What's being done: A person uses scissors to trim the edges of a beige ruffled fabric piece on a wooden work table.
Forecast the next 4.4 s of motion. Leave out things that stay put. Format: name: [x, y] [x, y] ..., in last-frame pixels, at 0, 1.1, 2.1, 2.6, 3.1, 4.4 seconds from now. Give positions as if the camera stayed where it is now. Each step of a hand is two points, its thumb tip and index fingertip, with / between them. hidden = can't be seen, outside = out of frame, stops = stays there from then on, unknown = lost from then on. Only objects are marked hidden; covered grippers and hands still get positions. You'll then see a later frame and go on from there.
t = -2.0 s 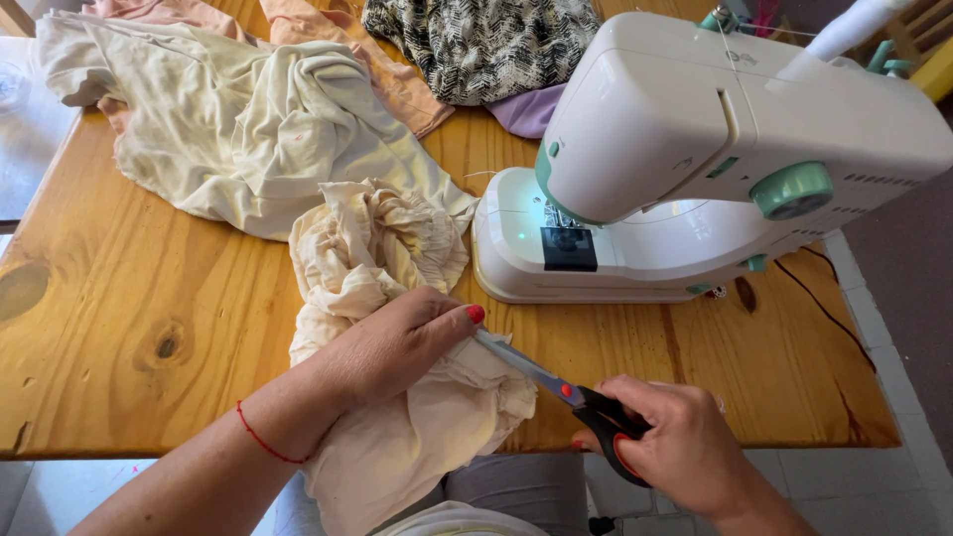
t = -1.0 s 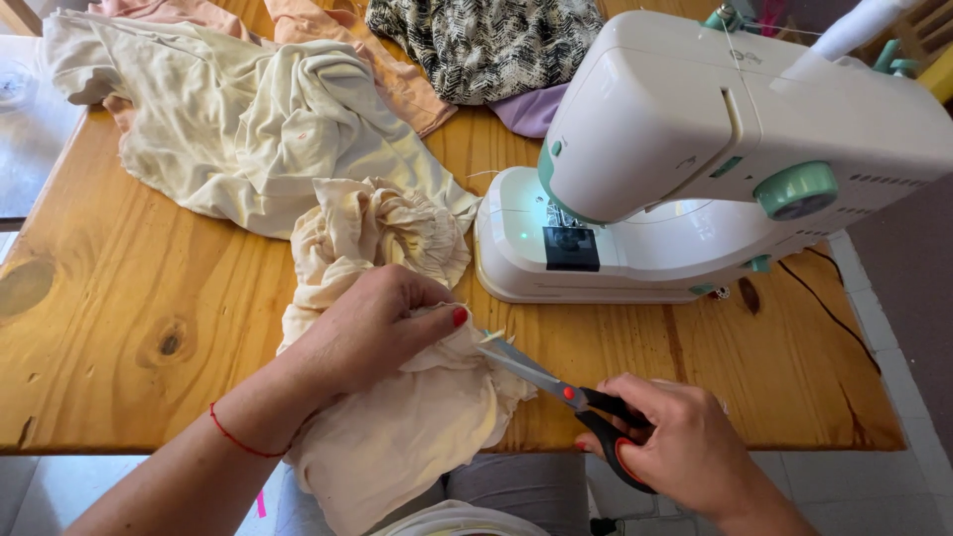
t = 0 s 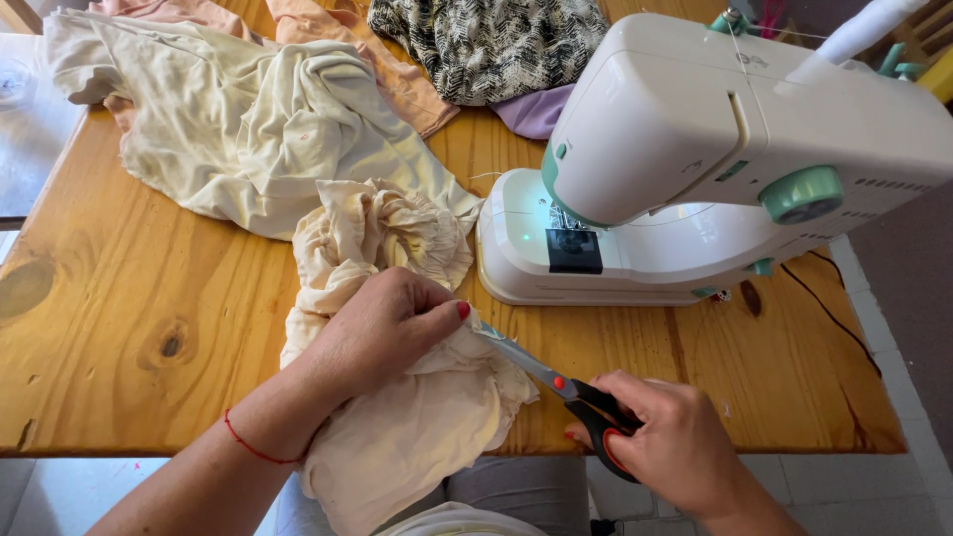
left hand: [461, 310]/[402, 320] [466, 303]/[413, 335] [419, 327]/[411, 333] [465, 356]/[473, 342] [464, 349]/[456, 360] [447, 320]/[396, 338]

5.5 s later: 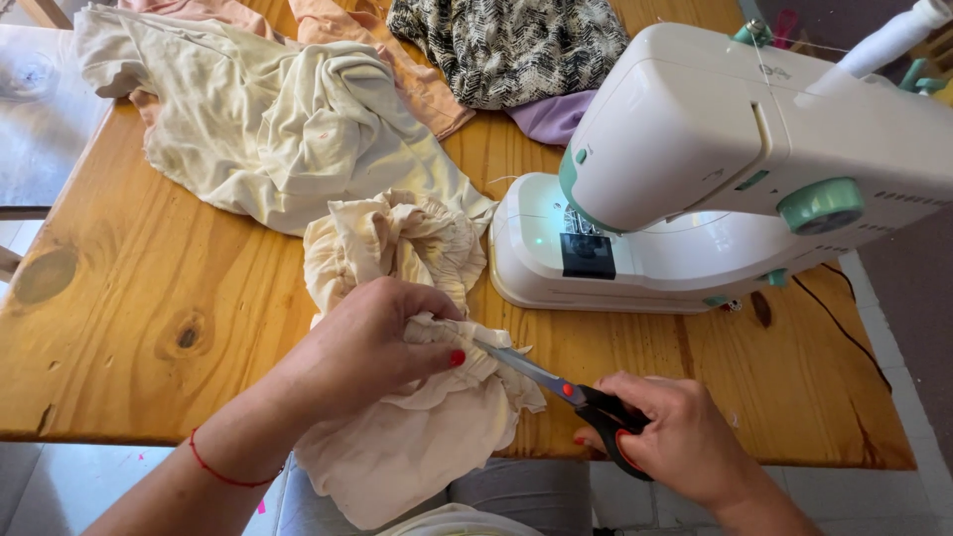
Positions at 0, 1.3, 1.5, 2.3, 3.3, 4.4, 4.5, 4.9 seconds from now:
left hand: [457, 354]/[455, 339] [465, 354]/[466, 351] [468, 352]/[463, 351] [430, 327]/[431, 311] [441, 340]/[459, 321] [468, 339]/[462, 348] [463, 339]/[464, 344] [459, 342]/[465, 344]

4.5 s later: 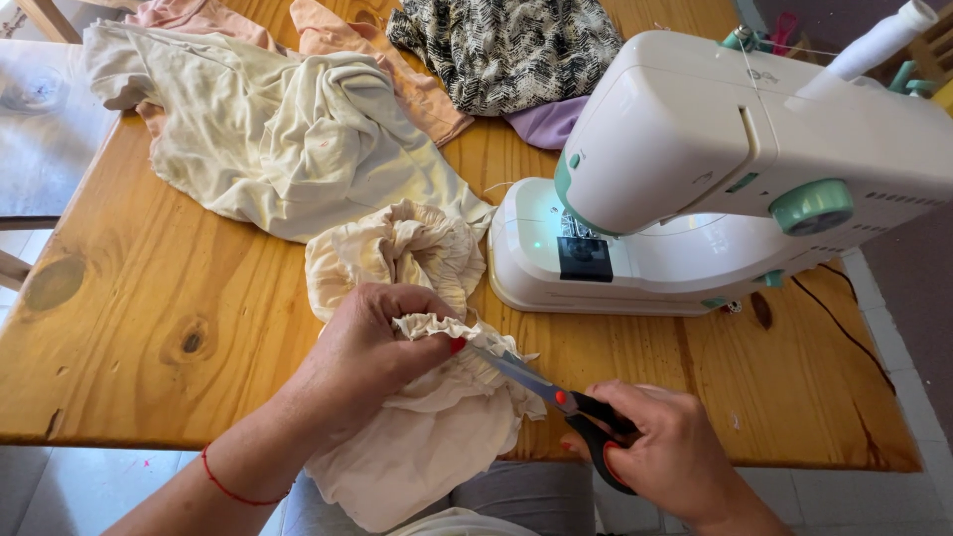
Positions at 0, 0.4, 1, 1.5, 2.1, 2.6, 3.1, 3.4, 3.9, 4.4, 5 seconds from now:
left hand: [458, 342]/[459, 347] [455, 346]/[461, 347] [466, 354]/[478, 336] [478, 360]/[463, 362] [467, 362]/[460, 354] [477, 355]/[484, 342] [459, 356]/[463, 360] [466, 359]/[455, 373] [452, 339]/[450, 347] [454, 345]/[461, 330] [460, 348]/[462, 336]
right hand: [567, 443]/[581, 405] [562, 446]/[578, 402] [560, 437]/[577, 402] [555, 476]/[575, 439] [556, 445]/[574, 396] [560, 444]/[576, 404] [557, 459]/[574, 420] [560, 450]/[577, 412] [567, 448]/[586, 416] [566, 454]/[582, 411] [567, 442]/[586, 410]

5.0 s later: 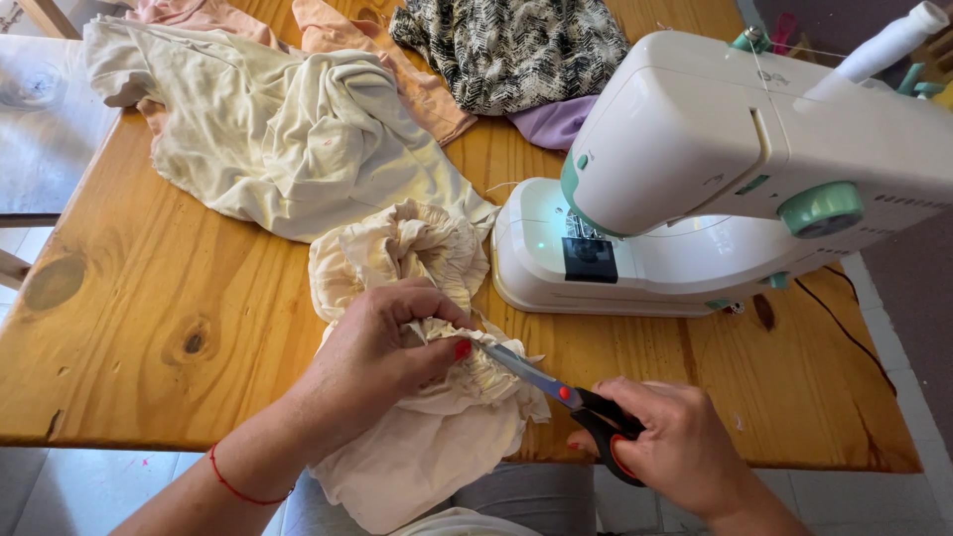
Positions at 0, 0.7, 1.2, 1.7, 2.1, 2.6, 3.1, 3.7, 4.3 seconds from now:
black and red handled scissors: [566, 393] [589, 375] [643, 342] [575, 370] [464, 320] [393, 210] [372, 282] [406, 277] [414, 301]
beige ruffled fabric piece: [417, 365] [418, 367] [418, 366] [420, 367] [414, 368] [365, 365] [350, 374] [364, 376] [384, 377]
left hand: [466, 348]/[468, 336] [423, 354]/[447, 341] [453, 337]/[456, 327] [427, 354]/[441, 331] [405, 352]/[395, 336] [263, 419]/[262, 412] [262, 361]/[263, 292] [340, 367]/[324, 360] [346, 333]/[363, 349]
right hand: [571, 442]/[591, 411] [581, 453]/[600, 398] [627, 408]/[653, 373] [563, 446]/[582, 377] [503, 354]/[485, 307] [445, 227]/[438, 192] [411, 305]/[384, 261] [445, 298]/[422, 266] [437, 330]/[429, 297]

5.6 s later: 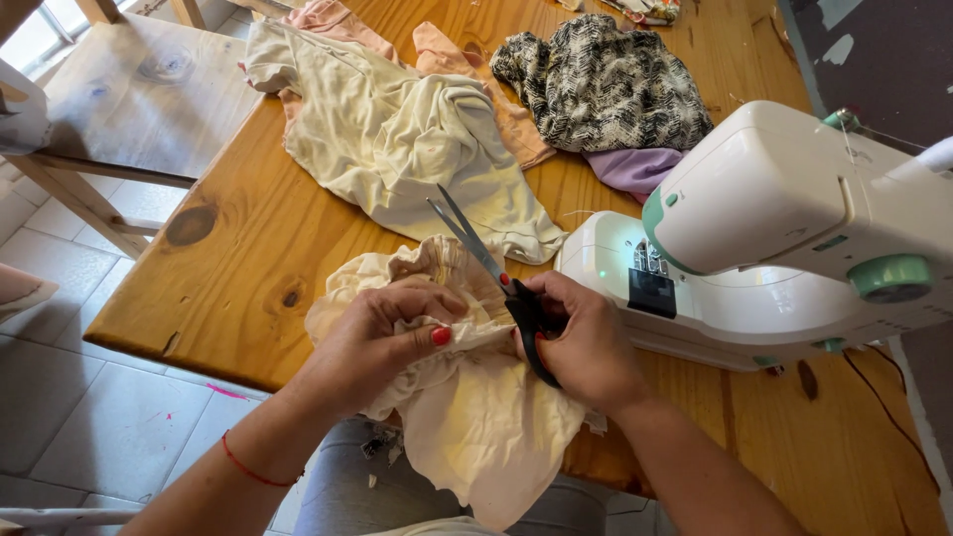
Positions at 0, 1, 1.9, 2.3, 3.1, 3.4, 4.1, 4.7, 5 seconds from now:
black and red handled scissors: [506, 281] [523, 250] [519, 272] [558, 317] [573, 387] [562, 381] [573, 384] [559, 379] [564, 376]
left hand: [457, 333]/[458, 338] [462, 333]/[469, 337] [441, 304]/[448, 323] [450, 307]/[439, 328] [458, 315]/[493, 322] [458, 311]/[494, 312] [467, 347]/[463, 334] [460, 355]/[471, 354] [467, 350]/[465, 343]
right hand: [509, 331]/[513, 295] [498, 306]/[507, 270] [493, 321]/[506, 283] [523, 378]/[551, 303] [588, 448]/[592, 391] [576, 437]/[579, 384] [605, 430]/[592, 403] [571, 437]/[579, 393] [578, 427]/[585, 383]

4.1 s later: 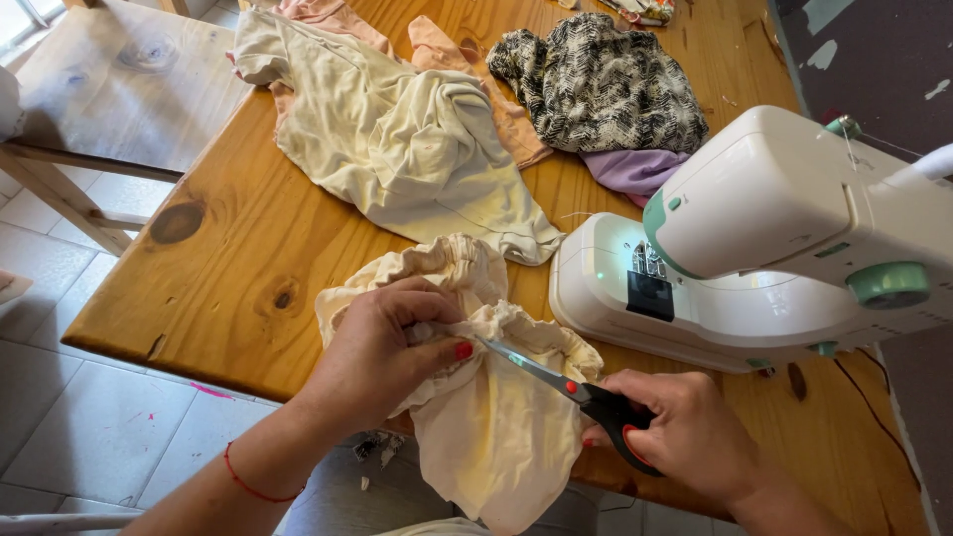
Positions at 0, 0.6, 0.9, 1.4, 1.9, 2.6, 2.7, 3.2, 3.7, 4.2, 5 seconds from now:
left hand: [468, 352]/[464, 339] [460, 360]/[472, 359] [468, 355]/[465, 348] [456, 363]/[468, 341] [470, 355]/[464, 347] [473, 363]/[474, 357] [472, 354]/[474, 353] [463, 339]/[468, 337] [463, 348]/[469, 341] [471, 352]/[469, 339] [473, 360]/[478, 353]
right hand: [604, 434]/[591, 408] [570, 442]/[578, 398] [577, 432]/[585, 387] [583, 439]/[586, 404] [572, 448]/[584, 413] [571, 427]/[579, 394] [617, 420]/[586, 391] [574, 443]/[586, 404] [577, 432]/[590, 401] [575, 438]/[584, 401] [579, 427]/[591, 400]

